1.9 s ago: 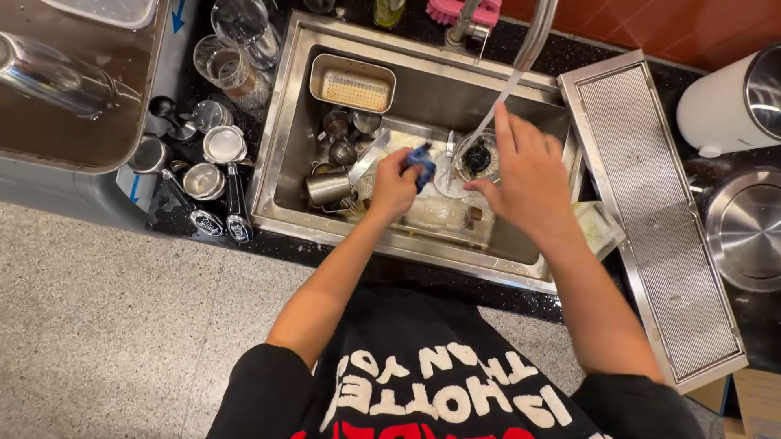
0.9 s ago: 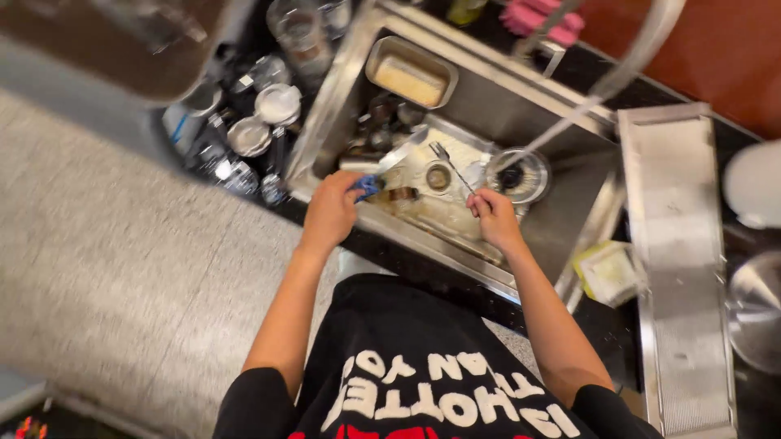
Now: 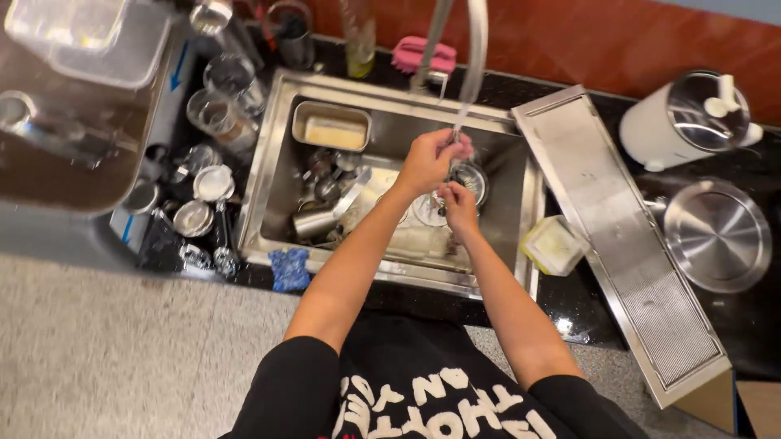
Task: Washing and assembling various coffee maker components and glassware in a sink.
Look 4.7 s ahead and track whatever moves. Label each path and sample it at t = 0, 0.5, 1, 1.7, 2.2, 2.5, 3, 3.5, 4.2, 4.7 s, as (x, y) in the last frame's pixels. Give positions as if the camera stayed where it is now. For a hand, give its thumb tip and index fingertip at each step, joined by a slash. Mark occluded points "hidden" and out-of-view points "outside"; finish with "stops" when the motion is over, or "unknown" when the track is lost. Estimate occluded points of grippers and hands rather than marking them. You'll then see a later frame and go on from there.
long metal bar spoon with fork end: (449, 173) (451, 165) (450, 161) (441, 167) (424, 143) (428, 157) (420, 153) (410, 155) (2, 24) outside
left hand: (459, 146)/(465, 141) (475, 128)/(477, 123) (472, 126)/(467, 129) (448, 149)/(449, 143) (429, 104)/(430, 105) (449, 114)/(441, 113) (423, 128)/(417, 126) (404, 130)/(406, 127) outside outside
right hand: (444, 189)/(438, 195) (441, 176)/(435, 178) (440, 170)/(441, 170) (434, 180)/(438, 179) (437, 177)/(442, 171) (433, 183)/(441, 184) (417, 171)/(423, 171) (412, 156)/(409, 150) (330, 162)/(329, 161) (264, 125)/(268, 132)

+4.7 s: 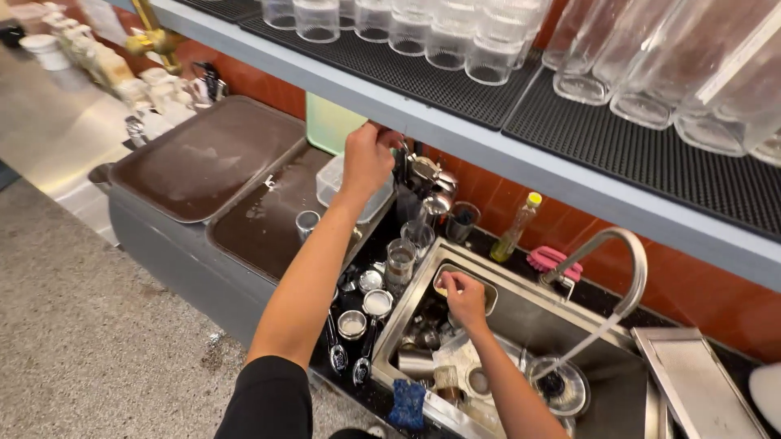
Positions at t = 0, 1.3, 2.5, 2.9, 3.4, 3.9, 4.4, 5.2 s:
long metal bar spoon with fork end: (398, 149) hidden hidden hidden hidden (394, 161) (388, 175) (395, 174)
small metal mesh strainer: (422, 167) (436, 168) (430, 175) (432, 169) (435, 162) (411, 172) (401, 222) (383, 272)
left hand: (385, 138)/(398, 125) (424, 160)/(445, 142) (417, 172)/(418, 126) (425, 161)/(434, 125) (401, 128)/(397, 123) (379, 152)/(380, 148) (356, 166)/(352, 161) (386, 149)/(390, 139)
right hand: (445, 275)/(442, 280) (446, 153)/(441, 135) (442, 136)/(435, 149) (434, 148)/(440, 128) (436, 207)/(440, 184) (422, 198)/(426, 168) (412, 220)/(418, 219) (382, 250)/(379, 234)

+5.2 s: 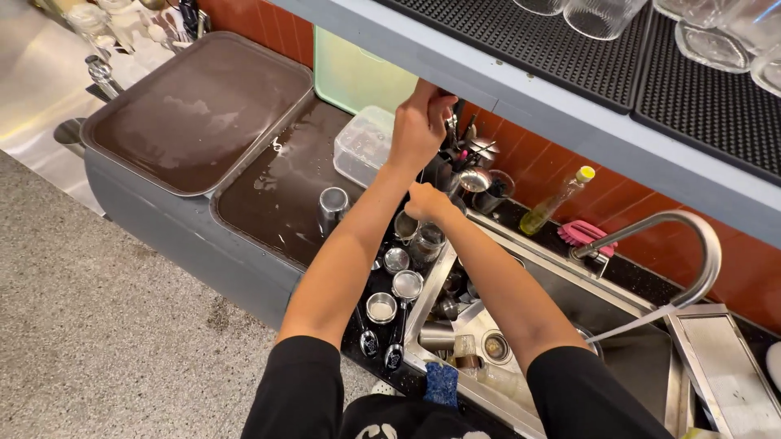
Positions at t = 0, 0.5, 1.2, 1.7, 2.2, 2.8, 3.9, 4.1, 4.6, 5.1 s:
blue sponge: (441, 383) (441, 383) (441, 383) (441, 383) (441, 383) (441, 383) (462, 372) (474, 376) (475, 394) (572, 342)
long metal bar spoon with fork end: (449, 124) (437, 114) hidden hidden hidden hidden hidden hidden hidden hidden
small metal mesh strainer: (406, 224) (409, 217) (458, 203) (465, 155) (485, 107) hidden hidden hidden hidden hidden
ribbed glass with brown band: (465, 355) (465, 355) (465, 355) (465, 355) (465, 355) (465, 355) (465, 355) (482, 339) (496, 341) (675, 353)
left hand: (438, 91)/(447, 79) (418, 96)/(420, 86) (462, 121)/(473, 102) (459, 153)/(461, 154) (460, 112)/(473, 93) (483, 140)/(504, 109) (460, 390)/(462, 364) (467, 388)/(469, 375) (473, 396)/(466, 383) (564, 343)/(560, 345)
right hand: (412, 205)/(407, 186) (411, 187)/(414, 184) (484, 190)/(485, 185) (527, 162)/(523, 158) (489, 188)/(481, 184) (481, 187)/(474, 186) (496, 353)/(499, 343) (468, 346)/(477, 318) (477, 343)/(490, 319) (610, 348)/(624, 340)

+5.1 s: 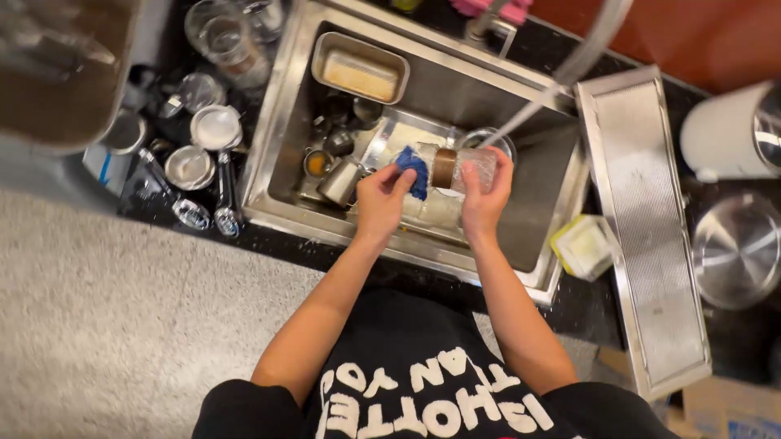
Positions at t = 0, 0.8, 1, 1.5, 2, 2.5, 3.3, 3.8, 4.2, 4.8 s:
blue sponge: (412, 171) (473, 253) (462, 240) (447, 229) (433, 219) (420, 210) (426, 208) (391, 183) (340, 228) (320, 266)
ribbed glass with brown band: (456, 169) (504, 238) (492, 242) (493, 242) (525, 254) (461, 208) (476, 263) (449, 245) (350, 223) (339, 239)
left hand: (414, 171)/(414, 174) (449, 242)/(460, 238) (437, 240)/(453, 234) (451, 263)/(456, 241) (471, 260)/(469, 241) (436, 210)/(436, 200) (430, 245)/(436, 222) (395, 178)/(389, 159) (359, 245)/(364, 222) (340, 264)/(311, 235)
right hand: (467, 163)/(485, 150) (488, 186)/(469, 210) (472, 190)/(468, 217) (477, 185)/(472, 199) (516, 194)/(497, 178) (477, 189)/(442, 184) (456, 231)/(475, 202) (437, 190)/(462, 182) (387, 180)/(376, 185) (374, 191)/(365, 200)

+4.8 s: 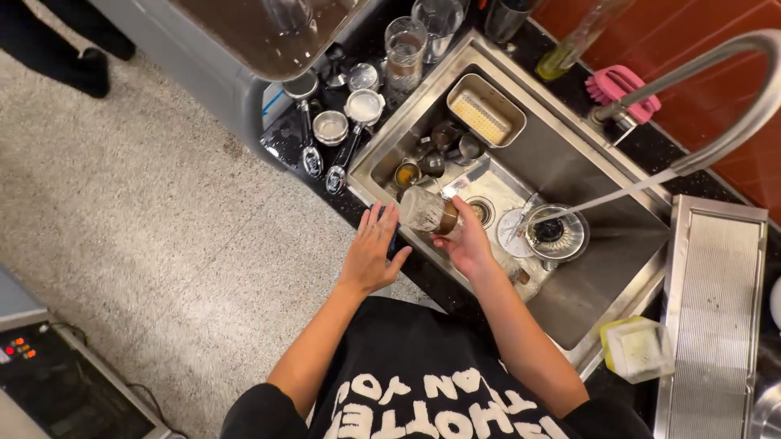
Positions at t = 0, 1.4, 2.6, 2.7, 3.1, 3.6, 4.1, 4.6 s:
blue sponge: (393, 241) (368, 223) stops
ribbed glass with brown band: (433, 215) (563, 198) (553, 186) (558, 183) (565, 187) (562, 192) (546, 185) (591, 185)
left hand: (407, 249)/(394, 212) (566, 184)/(566, 174) (541, 157)/(544, 171) (548, 164)/(557, 156) (587, 177)/(576, 152) (575, 173)/(565, 162) (539, 153)/(547, 169) (610, 196)/(607, 157)
right hand: (457, 198)/(443, 206) (594, 194)/(580, 192) (570, 186)/(594, 164) (579, 183)/(590, 170) (598, 200)/(587, 183) (592, 189)/(592, 178) (558, 183)/(581, 161) (610, 187)/(586, 168)

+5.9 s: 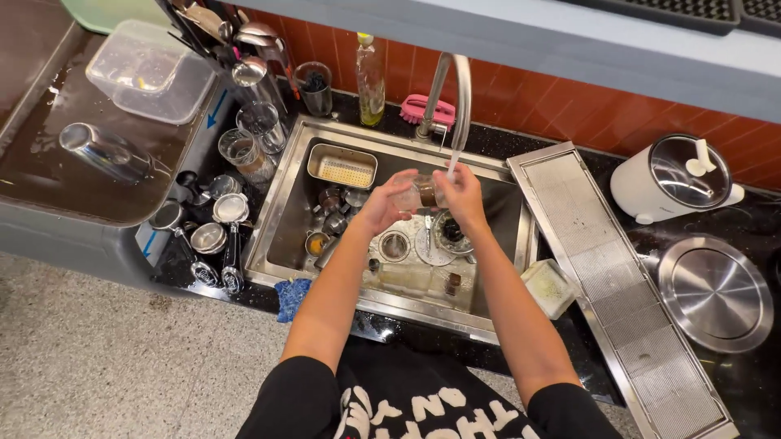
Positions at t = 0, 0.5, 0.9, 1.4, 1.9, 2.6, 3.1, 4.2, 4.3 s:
ribbed glass with brown band: (421, 193) (423, 195) (391, 203) (232, 208) outside outside hidden hidden hidden
left hand: (405, 176)/(417, 178) (417, 200)/(418, 170) (386, 222)/(390, 187) (246, 216)/(197, 192) (7, 152)/outside (72, 208)/(52, 198) (273, 294)/(262, 285) (277, 257)/(279, 259) (279, 259)/(281, 264)
right hand: (436, 175)/(441, 164) (448, 179)/(430, 180) (416, 207)/(405, 201) (307, 197)/(309, 202) (206, 214)/(207, 222) (227, 220)/(231, 225) (288, 237)/(294, 242) (335, 272)/(337, 270) (340, 267)/(343, 266)

